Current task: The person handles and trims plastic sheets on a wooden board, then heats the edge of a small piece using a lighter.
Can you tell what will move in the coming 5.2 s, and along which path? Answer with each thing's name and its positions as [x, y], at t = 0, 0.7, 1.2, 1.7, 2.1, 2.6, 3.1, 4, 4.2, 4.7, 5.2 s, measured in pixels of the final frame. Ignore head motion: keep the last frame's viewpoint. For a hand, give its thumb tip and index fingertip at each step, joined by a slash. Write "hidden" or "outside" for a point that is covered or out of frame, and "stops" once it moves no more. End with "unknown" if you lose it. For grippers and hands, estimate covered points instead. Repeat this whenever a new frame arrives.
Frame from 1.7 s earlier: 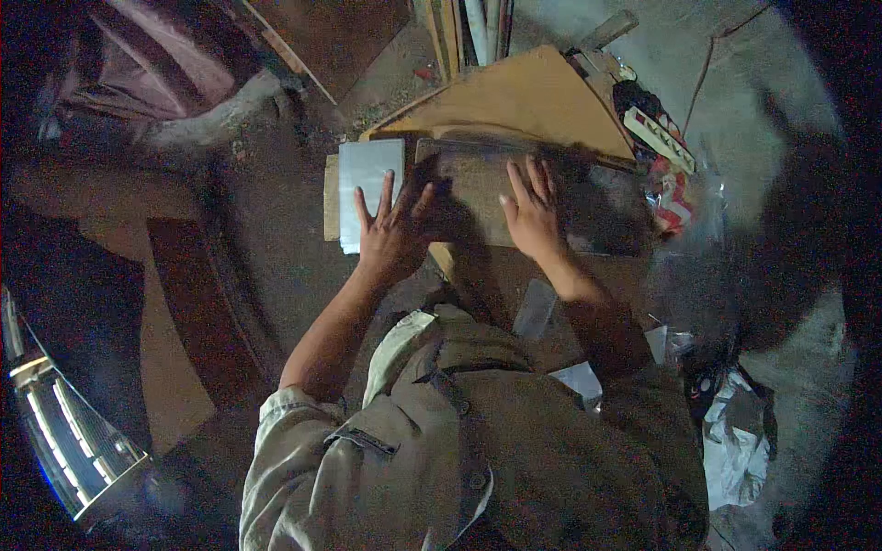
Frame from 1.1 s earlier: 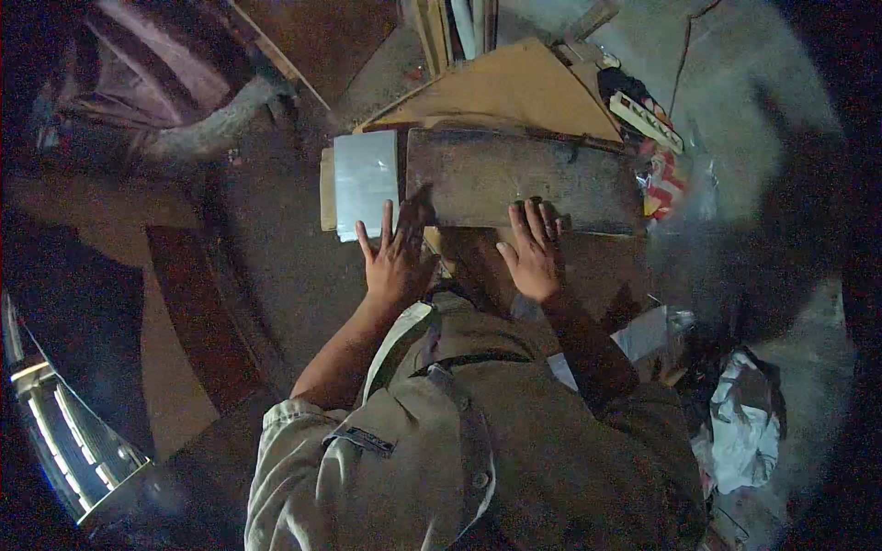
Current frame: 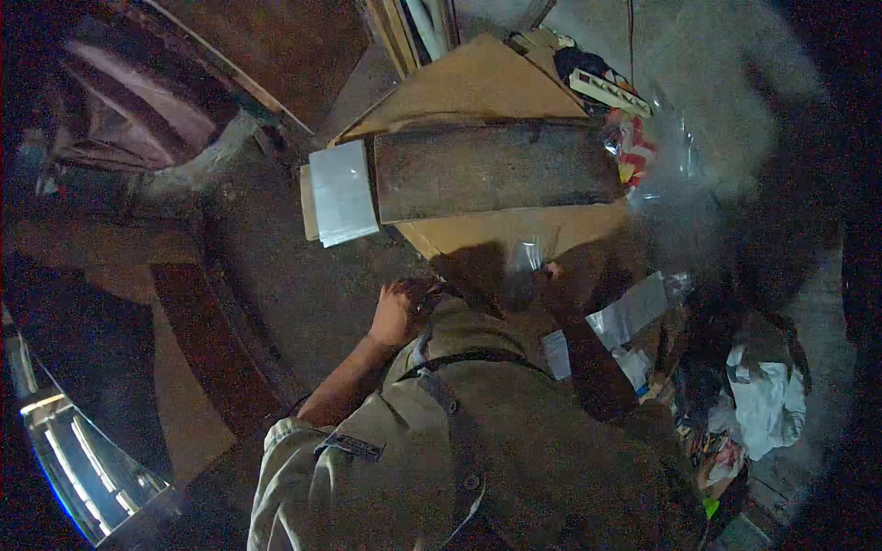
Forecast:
small clear plastic piece: [528, 264] [526, 264] [518, 256] [496, 256] [464, 253] [414, 250] [407, 256] [434, 262] [441, 259] [451, 234] [450, 222]
left hand: [431, 300]/[435, 283] [493, 281]/[490, 265] [502, 286]/[505, 256] [478, 252]/[483, 255] [447, 259]/[455, 263] [410, 251]/[416, 250] [400, 259]/[403, 259] [409, 266]/[411, 262] [423, 282]/[420, 266] [465, 270]/[446, 235] [476, 255]/[450, 218]
right hand: [535, 275]/[544, 275] [535, 279]/[536, 269] [530, 280]/[534, 263] [541, 273]/[552, 257] [486, 254]/[486, 229] [429, 266]/[431, 253] [423, 267]/[430, 268] [455, 260]/[454, 266] [459, 253]/[459, 256] [464, 236]/[459, 225] [468, 227]/[469, 222]

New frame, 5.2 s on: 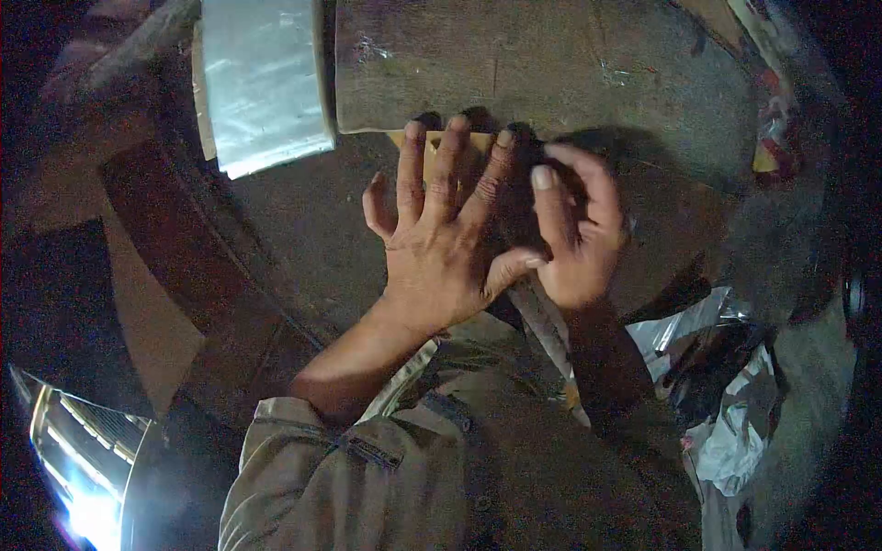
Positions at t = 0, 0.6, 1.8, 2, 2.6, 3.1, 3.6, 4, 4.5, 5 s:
small clear plastic piece: [507, 165] [493, 153] [505, 156] [504, 154] [500, 156] [499, 156] [502, 155] [504, 155] [490, 159] [475, 164]
small dark curved blade: hidden [696, 41] [696, 41] [709, 38] [670, 80] [522, 123] [513, 121] [576, 117] [691, 114] [728, 58]
left hand: [545, 256]/[507, 148] [542, 239]/[507, 143] [535, 233]/[512, 140] stops
right hand: [541, 178]/[544, 160] [550, 177]/[569, 110] [709, 66]/[726, 61] [709, 44]/[725, 55] [673, 91]/[675, 73] [553, 141]/[549, 122] [542, 139]/[541, 121] [597, 145]/[602, 131] [678, 140]/[682, 126] [695, 54]/[702, 58]

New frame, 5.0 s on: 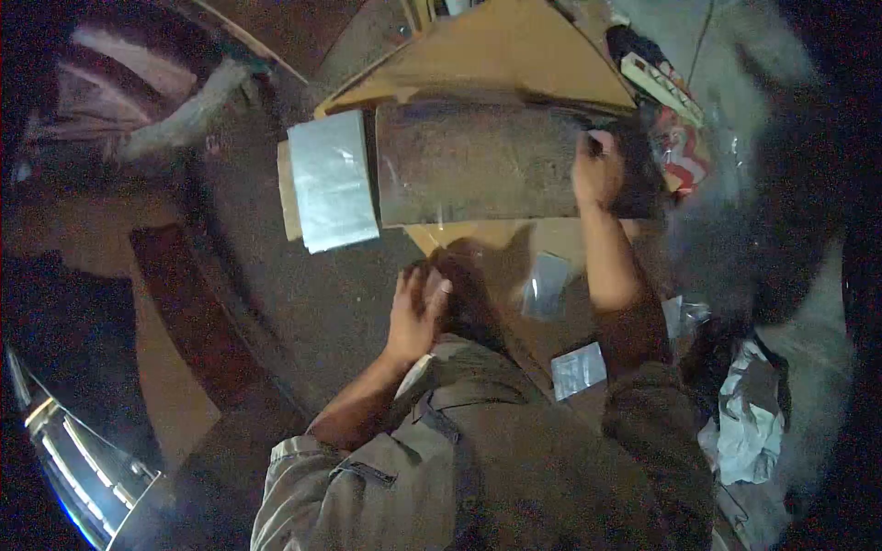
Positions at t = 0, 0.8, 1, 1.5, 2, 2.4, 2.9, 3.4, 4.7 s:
small clear plastic piece: [455, 238] [443, 229] [455, 257] [418, 269] [311, 389] [307, 410] [291, 409] [295, 389] hidden
wide clear plastic sheet: hidden [499, 185] [494, 206] [454, 194] [527, 303] [532, 370] [515, 385] [496, 408] [797, 280]
left hand: [445, 288]/[431, 265] [449, 242]/[447, 233] [439, 264]/[450, 260] [380, 256]/[428, 259] [238, 374]/[353, 325] [233, 401]/[341, 339] [219, 398]/[337, 372] [228, 379]/[339, 345] [357, 422]/[434, 370]
right hand: [581, 137]/[588, 137] [533, 262]/[537, 252] [503, 263]/[487, 268] [508, 257]/[485, 256] [620, 341]/[584, 327] [531, 455]/[518, 420] [472, 435]/[470, 422] [498, 419]/[491, 402] [829, 281]/[828, 264]

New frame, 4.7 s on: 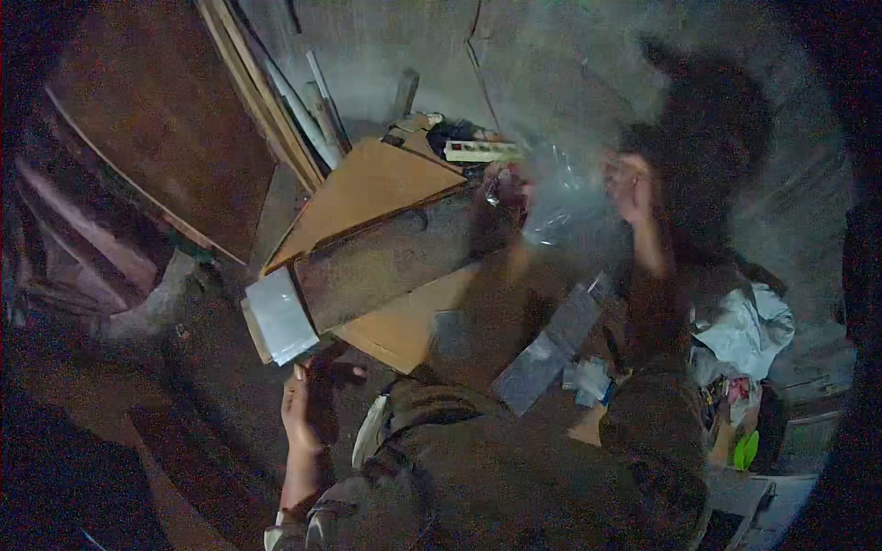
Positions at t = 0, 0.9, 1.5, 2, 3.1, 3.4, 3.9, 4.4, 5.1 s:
wide clear plastic sheet: [573, 186] [606, 225] [606, 225] [606, 225] [606, 225] [606, 225] [606, 225] [606, 225] hidden
long translucent plastic strip: [551, 347] [551, 347] [551, 347] [551, 347] [555, 342] [551, 343] [558, 335] [554, 352] [476, 346]
left hand: [296, 365]/[335, 349] [378, 368]/[400, 362] [438, 353]/[453, 351] [410, 366]/[426, 358] [439, 353]/[444, 349] [444, 361]/[455, 355] [432, 367]/[448, 358] [452, 363]/[453, 355] [466, 357]/[472, 349]
right hand: [628, 156]/[619, 149] [639, 221]/[634, 221] [610, 323]/[618, 314] [550, 298]/[563, 274] [586, 303]/[591, 298] [568, 340]/[581, 339] [571, 329]/[579, 328] [586, 346]/[587, 343] [513, 350]/[506, 346]

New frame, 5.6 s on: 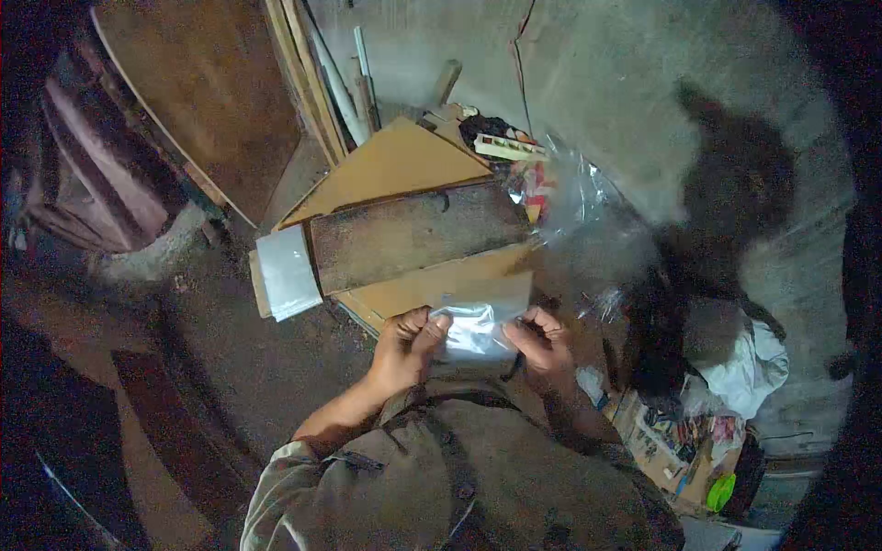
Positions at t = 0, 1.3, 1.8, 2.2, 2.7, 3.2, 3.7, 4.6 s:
long translucent plastic strip: [477, 322] [560, 303] [558, 325] stops
narrow clear plastic sheet: hidden [631, 319] [538, 310] [528, 310] [529, 306] [521, 320] [513, 323] [418, 276]
large glossy clear plastic sheet: hidden hidden [620, 297] [620, 297] [620, 297] [620, 297] [620, 297] [594, 317]
left hand: [444, 322]/[440, 339] [538, 324]/[539, 307] [506, 311]/[511, 307] [488, 298]/[487, 306] [502, 322]/[508, 315] [492, 300]/[476, 313] [488, 296]/[472, 309] [380, 263]/[385, 267]
right hand: [508, 328]/[507, 324] [646, 344]/[657, 325] [559, 318]/[558, 323] [560, 317]/[565, 327] [548, 327]/[549, 331] [560, 321]/[563, 325] [539, 331]/[543, 327] [605, 344]/[604, 339]

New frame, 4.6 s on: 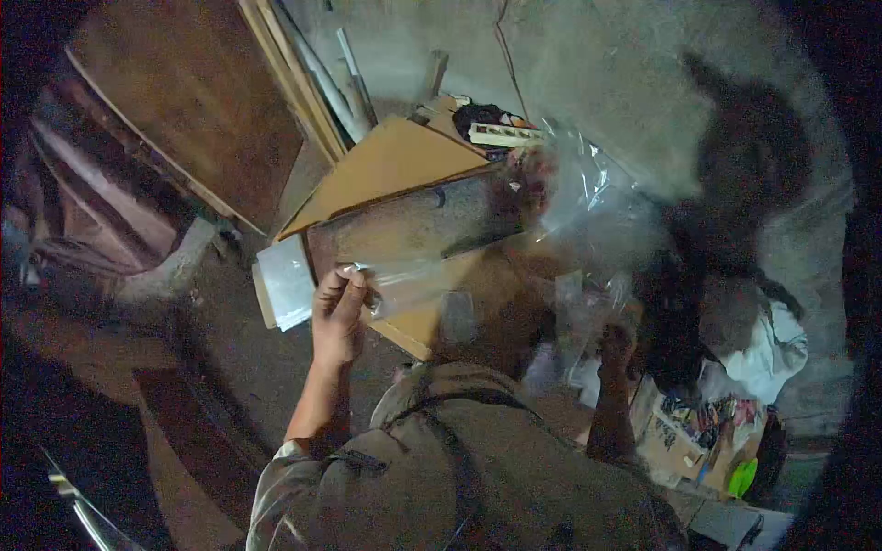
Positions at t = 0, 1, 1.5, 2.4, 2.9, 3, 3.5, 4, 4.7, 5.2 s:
large glossy clear plastic sheet: [604, 306] [332, 388] [264, 353] [238, 347] [284, 324] [284, 334] [333, 304] [342, 316] [362, 299] [345, 293]
left hand: [360, 275]/[366, 279] [310, 380]/[307, 375] [265, 354]/[267, 354] [244, 341]/[253, 348] [284, 336]/[303, 329] [267, 332]/[286, 338] [279, 304]/[297, 311] [266, 280]/[282, 287] [314, 315]/[326, 322] [309, 299]/[304, 293]
right hand: [617, 334]/[616, 327] [390, 349]/[386, 343] [314, 336]/[319, 337] [278, 343]/[283, 329] [308, 343]/[305, 339] [326, 348]/[325, 345] [365, 329]/[368, 325] [398, 357]/[395, 353] [428, 247]/[424, 250] [400, 268]/[402, 267]

